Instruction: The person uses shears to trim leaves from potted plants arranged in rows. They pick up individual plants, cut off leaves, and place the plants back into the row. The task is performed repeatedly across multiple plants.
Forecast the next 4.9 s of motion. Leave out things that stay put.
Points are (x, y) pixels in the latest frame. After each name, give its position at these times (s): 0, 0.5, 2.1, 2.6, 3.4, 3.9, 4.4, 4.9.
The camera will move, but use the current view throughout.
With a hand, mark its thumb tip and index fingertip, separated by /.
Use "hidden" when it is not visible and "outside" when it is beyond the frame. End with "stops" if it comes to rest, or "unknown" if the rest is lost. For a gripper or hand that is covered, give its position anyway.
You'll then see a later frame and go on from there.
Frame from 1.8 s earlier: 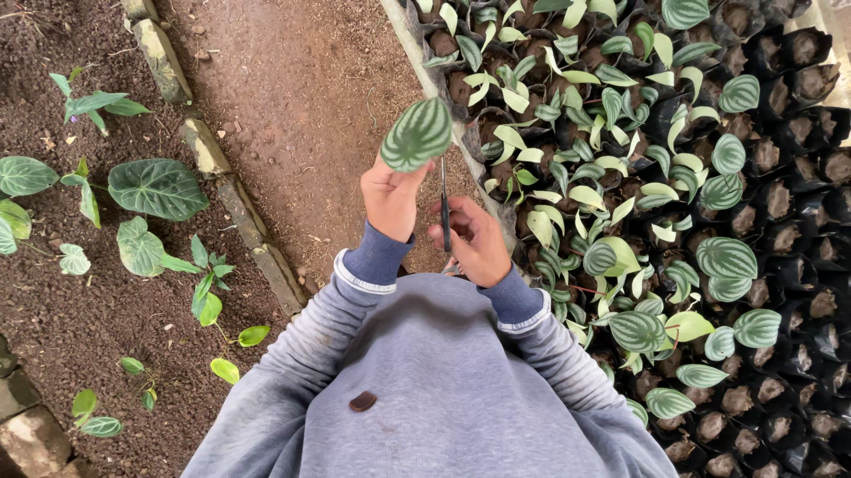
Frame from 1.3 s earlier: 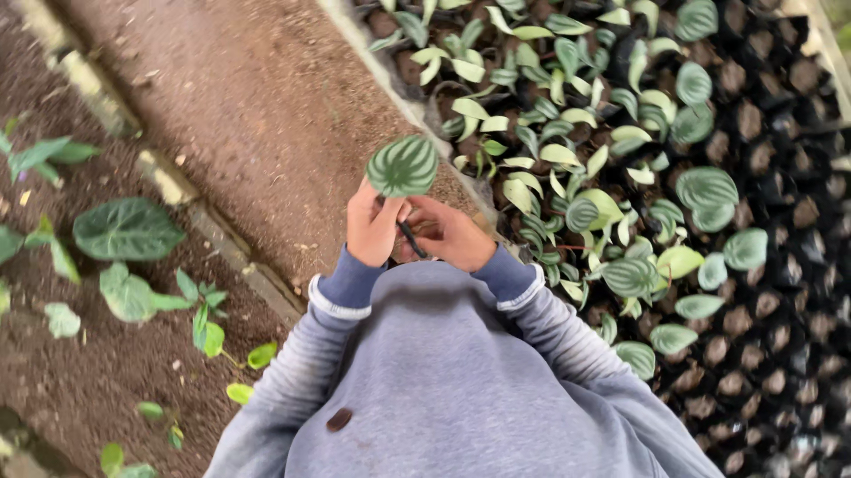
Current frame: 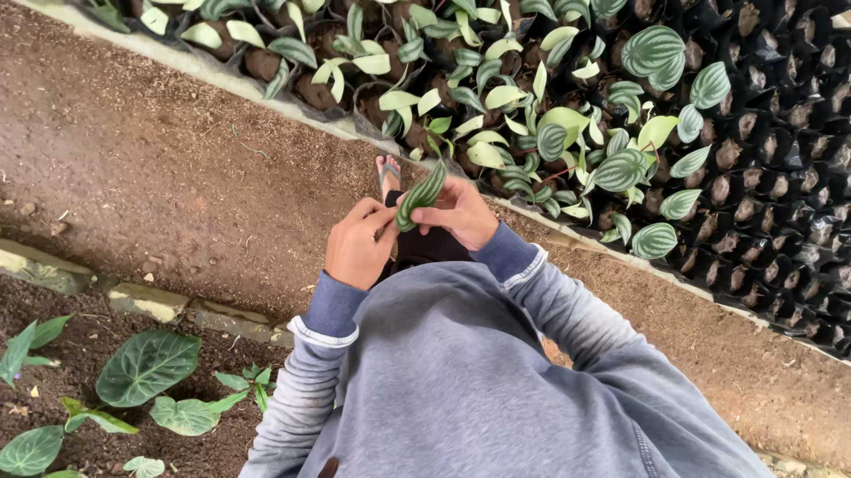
black-handled shears: hidden hidden hidden hidden (446, 253) (573, 250) (642, 252) (646, 253)
striped watermelon peperomia leaf: (422, 194) outside hidden hidden hidden hidden hidden hidden
striped peperomia leaf with red stem: hidden hidden hidden hidden (576, 154) (576, 154) (576, 153) (605, 160)
left hand: (398, 220)/(397, 212) (345, 144)/(339, 134) (302, 243)/(304, 254) (297, 243)/(300, 251) (461, 212)/(469, 207) (609, 225)/(614, 231) (578, 174)/(575, 158) (608, 179)/(607, 176)
right hand: (416, 213)/(408, 192) outside unknown

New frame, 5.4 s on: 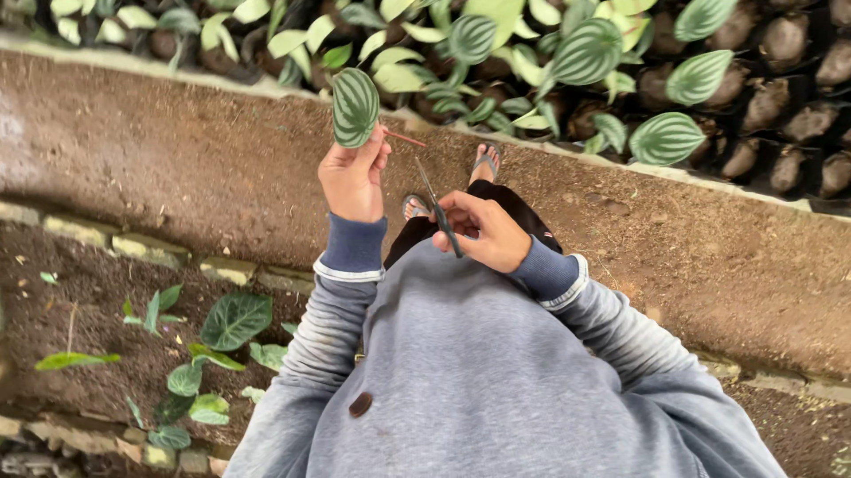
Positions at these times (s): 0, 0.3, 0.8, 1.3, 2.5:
black-handled shears: (439, 212) (359, 257) (320, 277) (333, 237) hidden
striped peperomia leaf with red stem: (354, 108) (297, 185) (250, 216) (249, 199) (362, 215)
left hand: (377, 135)/(373, 126) (320, 210)/(313, 199) (271, 243)/(268, 234) (263, 222)/(261, 211) (330, 270)/(327, 260)
right hand: (436, 241)/(437, 221) (357, 285)/(357, 263) (321, 305)/(322, 283) (338, 257)/(337, 243) (379, 224)/(375, 216)

